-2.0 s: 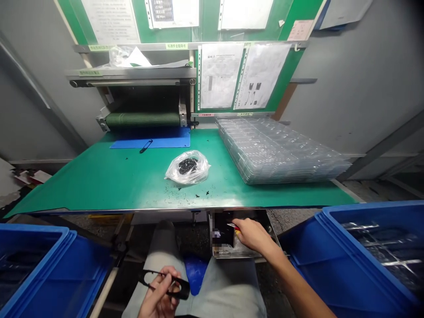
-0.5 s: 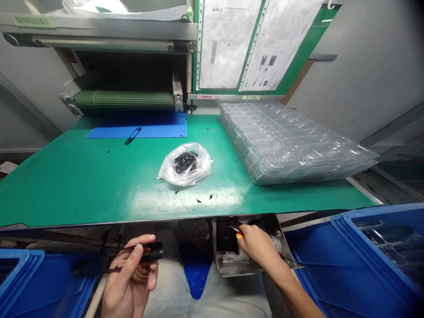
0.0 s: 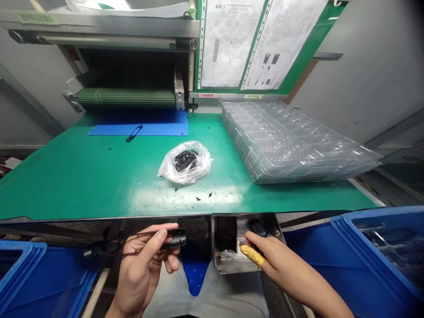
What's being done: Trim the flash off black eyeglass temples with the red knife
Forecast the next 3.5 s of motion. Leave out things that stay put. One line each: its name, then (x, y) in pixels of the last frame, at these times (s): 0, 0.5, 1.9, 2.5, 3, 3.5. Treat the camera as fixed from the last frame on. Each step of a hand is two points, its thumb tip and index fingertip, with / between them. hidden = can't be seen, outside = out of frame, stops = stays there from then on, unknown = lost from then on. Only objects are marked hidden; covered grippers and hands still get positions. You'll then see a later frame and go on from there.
red craft knife: (246, 242) (210, 230) (188, 234) (171, 268) (186, 287) (184, 265)
black plastic frame with wide end: (136, 245) (139, 243) (152, 245) (98, 254) (136, 238) (162, 260)
left hand: (169, 228)/(175, 226) (181, 224)/(188, 226) (155, 228)/(167, 231) (137, 233)/(143, 228) (135, 223)/(137, 250) (154, 237)/(145, 286)
right hand: (248, 251)/(241, 250) (196, 243)/(217, 243) (162, 248)/(191, 246) (136, 280)/(175, 278) (172, 286)/(168, 276) (192, 261)/(192, 276)

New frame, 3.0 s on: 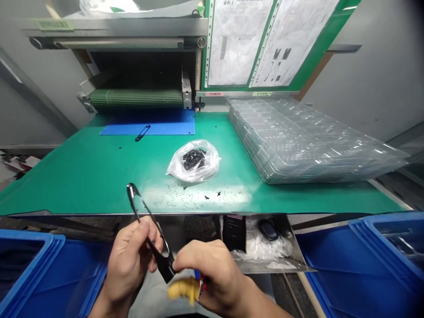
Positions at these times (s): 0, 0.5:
red craft knife: (202, 283) (199, 261)
black plastic frame with wide end: (151, 232) (179, 255)
left hand: (150, 218)/(152, 244) (171, 232)/(163, 279)
right hand: (189, 281)/(183, 271) (207, 258)/(208, 272)

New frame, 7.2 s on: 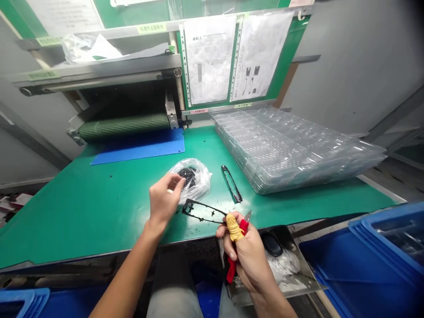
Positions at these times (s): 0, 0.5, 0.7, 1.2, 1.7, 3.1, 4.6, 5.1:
red craft knife: (238, 238) (240, 285) (253, 272) (249, 251) (245, 288) (234, 226) (217, 266) (235, 207)
thin black plastic frame: (205, 212) (146, 290) (142, 301) outside outside (203, 185) (193, 278) (200, 282)
left hand: (185, 184)/(184, 182) (152, 276)/(144, 277) (158, 272)/(157, 271) (149, 280)/(142, 270) (190, 309)/(191, 316) (196, 189)/(198, 177) (204, 234)/(207, 273) (181, 258)/(202, 239)
right hand: (231, 213)/(228, 223) (221, 286)/(209, 272) (255, 278)/(237, 266) (242, 263)/(243, 257) (225, 284)/(219, 276) (222, 201)/(227, 211) (226, 262)/(226, 276) (206, 210)/(228, 221)

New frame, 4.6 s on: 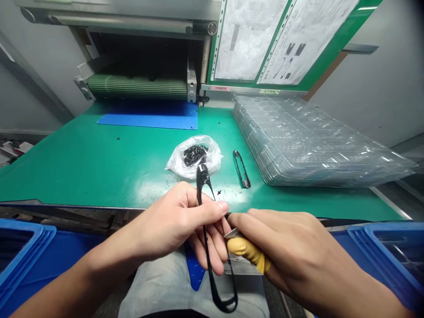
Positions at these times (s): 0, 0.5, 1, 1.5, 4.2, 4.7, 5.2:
red craft knife: (233, 234) (269, 181) (228, 221) (233, 218) hidden (268, 192) (217, 219)
thin black plastic frame: (216, 238) (217, 243) (208, 227) (211, 218) hidden (242, 169) (242, 169)
black plastic frame with wide end: hidden hidden (125, 78) (125, 78) (125, 78) (160, 96) (163, 226)
left hand: (230, 201)/(231, 237) (204, 219)/(223, 207) (222, 222)/(218, 256) (232, 239)/(213, 276) (119, 115)/(116, 109) (161, 85)/(162, 99) (180, 227)/(168, 222)
right hand: (245, 232)/(242, 244) (238, 177)/(253, 195) (248, 221)/(236, 227) (255, 220)/(238, 224) unknown

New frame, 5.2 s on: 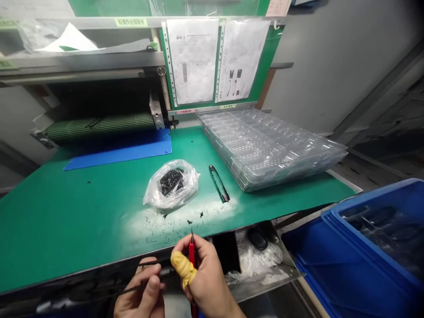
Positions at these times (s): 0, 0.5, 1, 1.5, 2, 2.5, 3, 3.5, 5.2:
red craft knife: (192, 254) (194, 253) (192, 262) (190, 262) (190, 278) (185, 279) (203, 267) (193, 270) (178, 285)
black plastic frame with wide end: (142, 277) (147, 290) (122, 281) (93, 300) (143, 288) (147, 285) (133, 278) (148, 280) hidden
left hand: (157, 276)/(147, 270) (163, 266)/(164, 263) (149, 256)/(161, 254) (148, 262)/(160, 260) (140, 267)/(156, 266) (144, 267)/(162, 261) (151, 268)/(164, 259) (133, 263)/(132, 303) unknown
right hand: (163, 256)/(175, 256) (176, 262)/(183, 267) (192, 260)/(196, 270) (173, 264)/(198, 268) (161, 309)/(205, 284) (155, 300)/(190, 296) (167, 285)/(174, 265) (186, 280)/(183, 282) (188, 288)/(180, 306)

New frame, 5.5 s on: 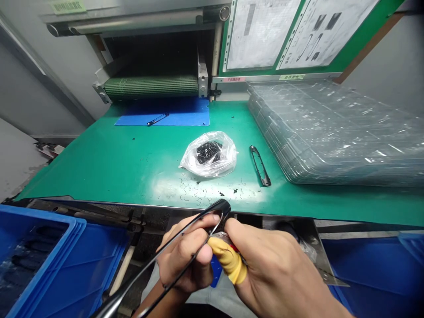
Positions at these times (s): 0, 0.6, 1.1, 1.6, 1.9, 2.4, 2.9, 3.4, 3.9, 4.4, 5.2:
red craft knife: (225, 238) (294, 180) (285, 196) (274, 200) (263, 180) (254, 236) (241, 252) (263, 231) (255, 222) (269, 211) (268, 177)
black plastic frame with wide end: (169, 261) (288, 149) (271, 161) stops
thin black plastic frame: (158, 119) (158, 119) (158, 119) (166, 131) (211, 170) (209, 260) (210, 274) (207, 251) (253, 167) (202, 232) (214, 148)
left hand: (208, 245)/(207, 231) (191, 138)/(190, 138) (157, 130)/(154, 127) (167, 131)/(164, 130) (192, 177)/(191, 182) (217, 249)/(217, 255) (219, 262)/(209, 264) (232, 233)/(232, 237) (234, 155)/(232, 149) (235, 210)/(241, 211) (235, 156)/(229, 156)
right hand: (238, 244)/(231, 256) (274, 180)/(280, 186) (271, 198)/(266, 192) (256, 203)/(254, 198) (240, 178)/(238, 173) (221, 242)/(223, 235) (210, 254)/(214, 254) (237, 223)/(231, 228) (254, 176)/(240, 190) (242, 205)/(244, 212) (253, 156)/(251, 167)

